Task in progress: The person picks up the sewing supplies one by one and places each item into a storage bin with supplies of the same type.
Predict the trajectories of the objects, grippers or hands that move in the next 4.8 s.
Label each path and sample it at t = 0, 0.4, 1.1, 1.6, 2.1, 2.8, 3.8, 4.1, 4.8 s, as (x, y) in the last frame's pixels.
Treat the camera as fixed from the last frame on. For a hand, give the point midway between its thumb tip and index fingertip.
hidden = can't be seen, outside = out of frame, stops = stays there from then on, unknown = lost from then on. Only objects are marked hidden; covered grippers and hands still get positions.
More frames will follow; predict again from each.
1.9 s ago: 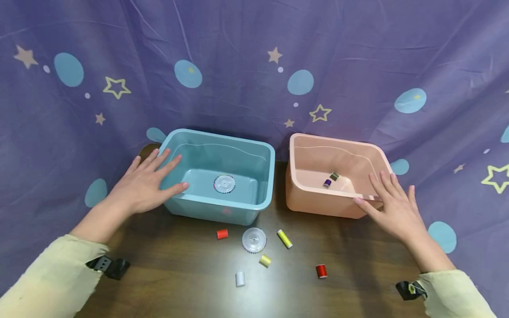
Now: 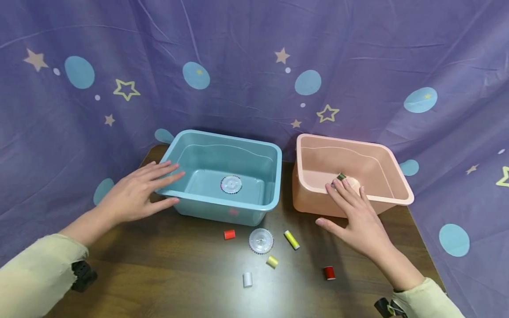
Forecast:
right hand: (316, 203) (310, 210) (305, 220) (293, 226) (283, 230) (270, 236) (257, 238) stops

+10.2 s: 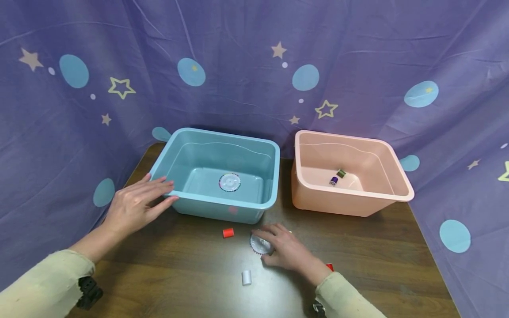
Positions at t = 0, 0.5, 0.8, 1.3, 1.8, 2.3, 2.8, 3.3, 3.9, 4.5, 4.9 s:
round clear pin wheel: (262, 241) (262, 239) (262, 240) (263, 242) (263, 242) (265, 241) (266, 238) (266, 240) (266, 241) (272, 240) (279, 231)
right hand: (251, 244) (249, 241) (249, 240) (250, 242) (251, 243) (252, 241) (253, 238) (254, 238) (253, 241) (260, 238) (269, 231)

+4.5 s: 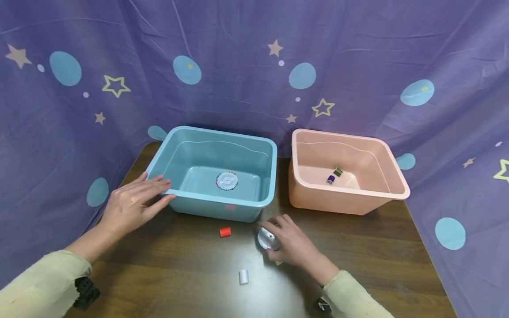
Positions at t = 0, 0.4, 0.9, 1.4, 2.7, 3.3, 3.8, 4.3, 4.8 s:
round clear pin wheel: (269, 238) (277, 230) (292, 218) (290, 202) (247, 159) (234, 161) (229, 166) (230, 172) (238, 187)
right hand: (257, 237) (266, 230) (279, 219) (277, 202) (233, 162) (220, 163) (216, 165) (217, 170) (218, 172)

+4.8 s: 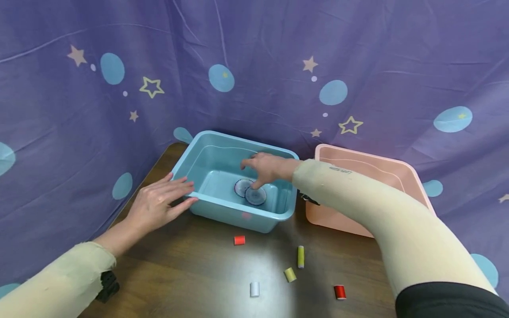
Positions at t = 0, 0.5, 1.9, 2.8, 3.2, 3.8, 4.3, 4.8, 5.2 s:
left hand: (190, 194) (192, 194) (194, 194) (207, 190) (223, 197) (241, 226) (244, 249) (240, 249) (240, 250)
right hand: (241, 178) (248, 174) (310, 185) (351, 199) (376, 204) (402, 212) (405, 218) stops

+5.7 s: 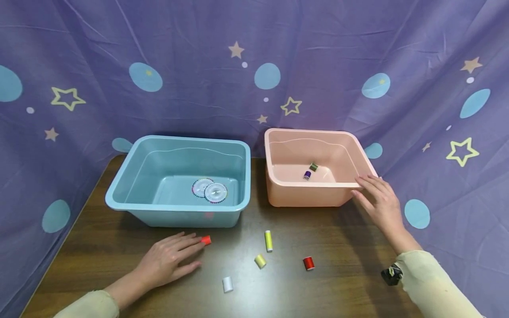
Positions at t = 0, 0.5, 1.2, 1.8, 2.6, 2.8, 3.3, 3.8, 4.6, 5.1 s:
bright orange-red thread spool: (205, 240) (205, 240) (205, 240) (205, 239) (205, 242) (206, 242) (212, 243) (221, 242) (243, 236) (256, 214)
left hand: (198, 255) (196, 252) (198, 243) (200, 241) (202, 243) (203, 244) (209, 246) (217, 244) (240, 240) (253, 217)

